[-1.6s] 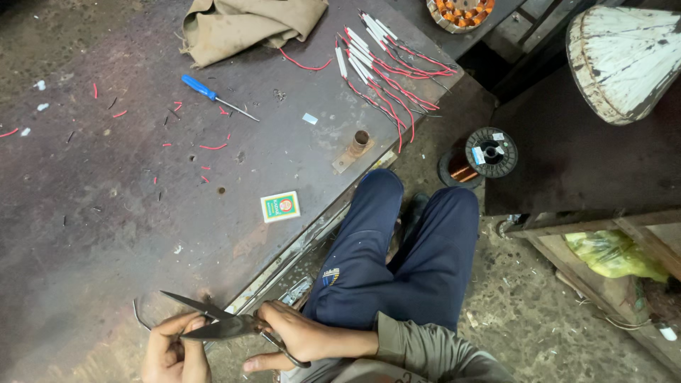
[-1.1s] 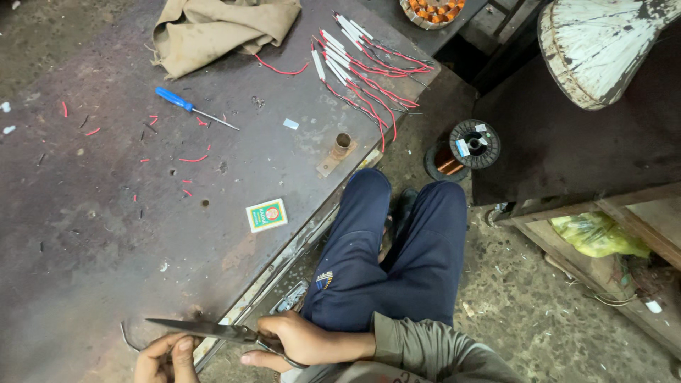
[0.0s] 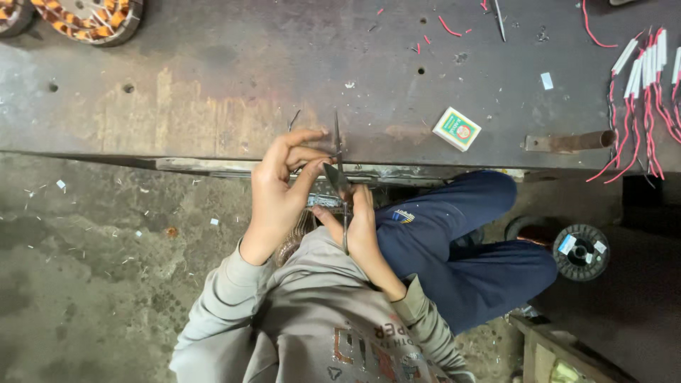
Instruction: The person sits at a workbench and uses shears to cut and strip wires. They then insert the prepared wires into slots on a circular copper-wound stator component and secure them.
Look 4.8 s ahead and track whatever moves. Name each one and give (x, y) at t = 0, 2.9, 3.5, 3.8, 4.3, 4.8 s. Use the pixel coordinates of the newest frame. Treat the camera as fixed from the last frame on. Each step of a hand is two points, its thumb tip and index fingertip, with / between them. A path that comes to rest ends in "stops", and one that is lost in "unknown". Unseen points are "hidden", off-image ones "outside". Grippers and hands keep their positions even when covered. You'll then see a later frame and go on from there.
large metal shears: (340, 181) (391, 158) (362, 170) (360, 166) (428, 125) (504, 118)
thin black wire: (294, 119) hidden (343, 151) (350, 145) (313, 128) (417, 71)
left hand: (321, 163)/(317, 134) (316, 107)/(304, 116) (338, 154)/(343, 141) (333, 152)/(345, 141) (321, 136)/(320, 123) (399, 77)/(406, 70)
right hand: (317, 209)/(343, 193) (370, 170)/(394, 179) (331, 194)/(364, 185) (330, 193)/(364, 188) (386, 176)/(425, 154) (462, 162)/(489, 133)

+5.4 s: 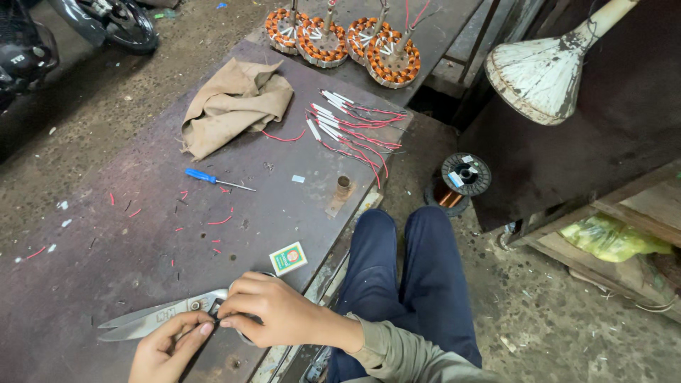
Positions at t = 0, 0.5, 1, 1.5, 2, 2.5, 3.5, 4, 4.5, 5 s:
thin black wire: (204, 322) (201, 329) (202, 323) (201, 321) (211, 326) (208, 326) (217, 325) (223, 339) (220, 346) (218, 346)
left hand: (205, 333)/(208, 322) (203, 338)/(207, 324) (200, 337)/(205, 325) (200, 334)/(204, 323) (211, 339)/(212, 329) (212, 337)/(213, 326) (214, 342)/(218, 330) (233, 347)/(235, 335) (230, 354)/(231, 342) (232, 352)/(232, 340)
right hand: (227, 323)/(225, 317) (212, 333)/(217, 317) (211, 328)/(225, 316) (217, 329)/(220, 318) (221, 331)/(241, 326) (222, 334)/(228, 325) (226, 323)/(237, 320) (235, 335)/(234, 327) (240, 329)/(252, 326) (237, 338)/(239, 331)

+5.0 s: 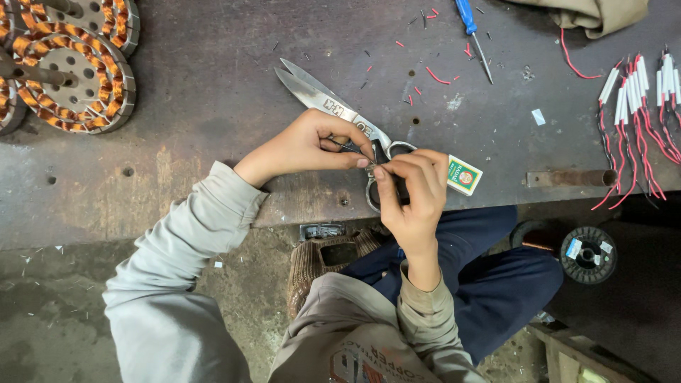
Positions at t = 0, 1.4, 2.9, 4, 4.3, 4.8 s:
thin black wire: (356, 152) (361, 155) (359, 154) (369, 157) stops
left hand: (358, 168)/(366, 159) (362, 171)/(372, 161) (365, 164)/(376, 157) (365, 169)/(382, 153) (366, 166)/(381, 155) (366, 170)/(381, 161)

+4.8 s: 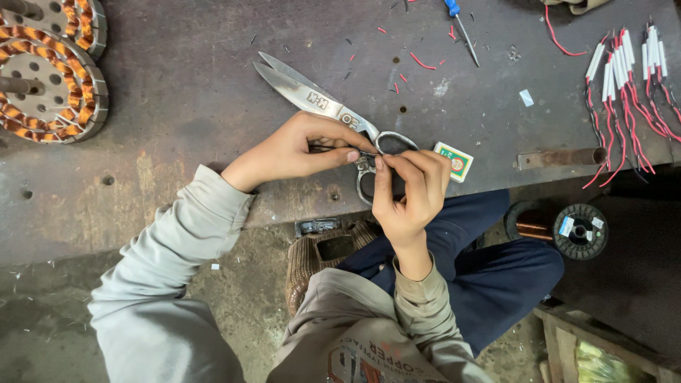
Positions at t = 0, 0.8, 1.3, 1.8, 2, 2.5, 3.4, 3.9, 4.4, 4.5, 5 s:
thin black wire: (356, 150) (361, 159) (354, 159) (351, 165) (355, 172) (358, 175) (364, 175) (351, 161) (354, 164) (361, 159) (369, 159)
left hand: (355, 159)/(371, 148) (355, 164)/(369, 156) (359, 169)/(369, 162) (367, 179)/(371, 170) (368, 184)/(372, 171) (368, 180)/(368, 168) (363, 183)/(366, 172) (367, 174)/(369, 163) (372, 174)/(370, 160) (366, 175)/(372, 159) (376, 173)/(375, 158)
right hand: (379, 157)/(390, 159) (374, 168)/(386, 160) (369, 175)/(380, 166) (379, 171)/(388, 170) (381, 175)/(389, 173) (380, 177)/(387, 173) (383, 180)/(382, 180) (389, 170)/(383, 158) (384, 171)/(387, 161) (389, 170)/(386, 164) (401, 179)/(398, 164)

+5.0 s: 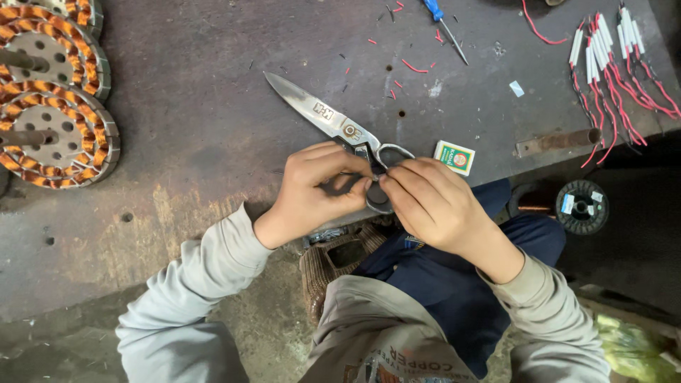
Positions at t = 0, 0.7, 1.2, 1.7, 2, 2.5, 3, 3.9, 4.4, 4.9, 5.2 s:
thin black wire: (360, 176) (366, 181) (359, 168) (358, 170) (365, 170) (352, 165) (358, 175) (344, 154) (358, 170) (364, 160) (372, 158)
left hand: (368, 188)/(365, 175) (373, 190)/(376, 175) (368, 176)/(369, 163) (373, 179)/(373, 167) (376, 190)/(377, 171) (363, 174)/(363, 160) (368, 191)/(366, 174) (346, 163)/(343, 156) (348, 196)/(350, 184) (344, 182)/(349, 163) (351, 178)/(358, 160)
right hand: (393, 192)/(388, 178) (380, 187)/(386, 181) (398, 178)/(396, 164) (389, 183)/(390, 170) (390, 180)/(384, 179) (385, 177)/(382, 164) (379, 189)/(383, 180) (358, 157)/(363, 154) (371, 163)/(379, 161) (373, 153)/(383, 151) (383, 147)/(393, 145)

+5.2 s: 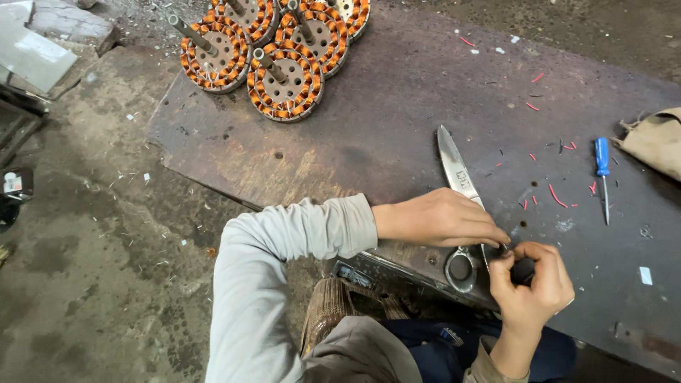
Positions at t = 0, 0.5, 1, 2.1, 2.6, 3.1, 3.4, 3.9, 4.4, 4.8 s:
thin black wire: (504, 248) (511, 248) (496, 285) (534, 249) (482, 248) (460, 239) (456, 234) (434, 221) (412, 203) (412, 198)
copper-wound stator with shaft: (285, 82) (285, 82) (285, 82) (359, 144) (396, 219) (386, 219) (387, 217) (388, 216) (390, 227) (390, 229)
left hand: (486, 247)/(503, 238) (503, 236)/(509, 228) (438, 244)/(437, 232) (369, 135)/(365, 116) (416, 231)/(424, 214) (406, 229)/(412, 212) (406, 227)/(411, 210) (404, 217)/(412, 203) stops
right hand: (510, 249)/(522, 253) (520, 260)/(545, 256) (529, 306)/(540, 310) (575, 301)/(578, 308) (515, 278)/(524, 292) (509, 273)/(518, 286) (496, 269)/(507, 281) (452, 232)/(469, 245) (417, 192)/(437, 202) (413, 187)/(436, 199)

